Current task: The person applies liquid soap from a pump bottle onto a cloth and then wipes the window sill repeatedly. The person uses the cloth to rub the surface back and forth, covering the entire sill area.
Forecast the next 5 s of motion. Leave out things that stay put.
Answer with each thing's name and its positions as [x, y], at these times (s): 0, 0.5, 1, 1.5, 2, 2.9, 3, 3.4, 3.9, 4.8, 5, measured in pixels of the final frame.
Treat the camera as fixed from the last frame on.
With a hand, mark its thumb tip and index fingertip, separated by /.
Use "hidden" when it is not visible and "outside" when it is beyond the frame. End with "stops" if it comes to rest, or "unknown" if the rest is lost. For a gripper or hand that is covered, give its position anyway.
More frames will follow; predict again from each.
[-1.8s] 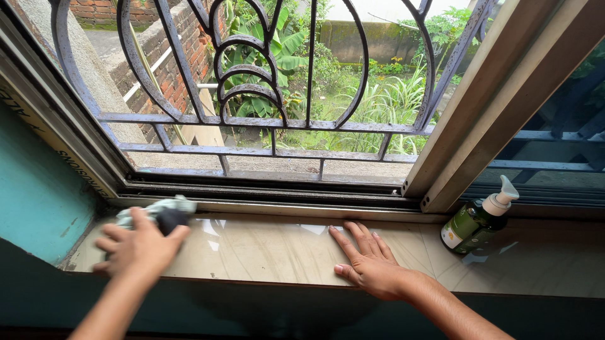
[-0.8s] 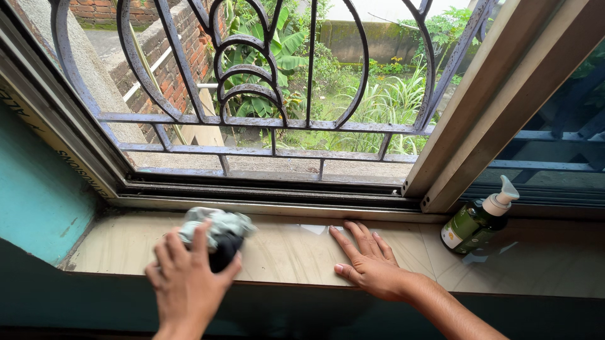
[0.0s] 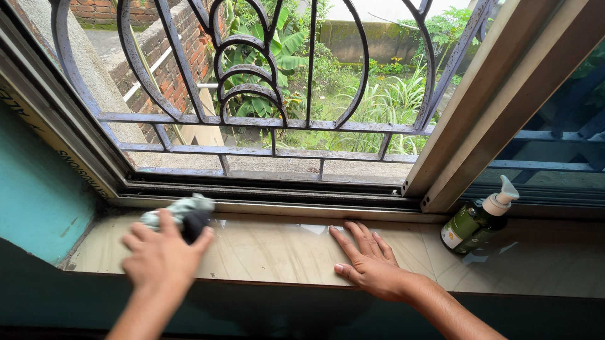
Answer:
pale green and black cloth: [180, 221] [112, 225] [256, 246] [123, 226] [271, 244] [197, 215] [232, 216] [305, 267] [173, 225] [132, 221] [129, 219]
left hand: [210, 233]/[158, 214] [146, 232]/[92, 221] [272, 266]/[234, 229] [164, 232]/[104, 224] [290, 264]/[246, 231] [231, 226]/[177, 208] [264, 231]/[212, 207] [299, 309]/[299, 243] [203, 243]/[153, 221] [160, 236]/[115, 212] [155, 230]/[108, 211]

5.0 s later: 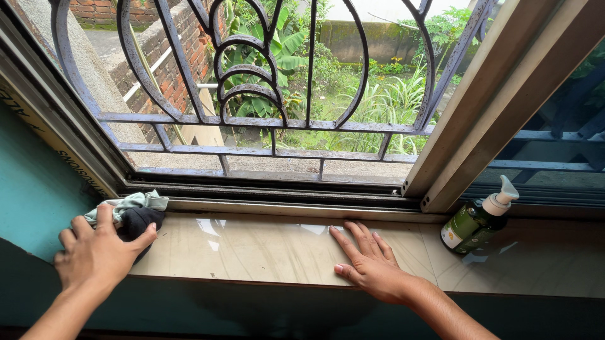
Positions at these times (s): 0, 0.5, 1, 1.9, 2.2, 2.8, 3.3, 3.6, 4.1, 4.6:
pale green and black cloth: [130, 219] [194, 215] [328, 241] [301, 245] [321, 268] [273, 255] [284, 243] [295, 277] [271, 252] [362, 268]
left hand: [156, 230]/[108, 210] [224, 226]/[174, 216] [359, 257]/[308, 227] [273, 270]/[272, 236] [215, 233]/[177, 215] [233, 248]/[171, 224] stops

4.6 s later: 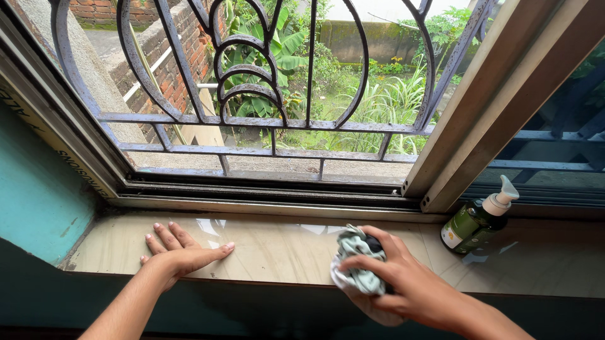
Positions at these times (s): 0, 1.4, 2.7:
pale green and black cloth: [361, 267] [277, 262] [367, 240]
right hand: [370, 307]/[338, 266] [293, 298]/[264, 267] [360, 271]/[348, 230]

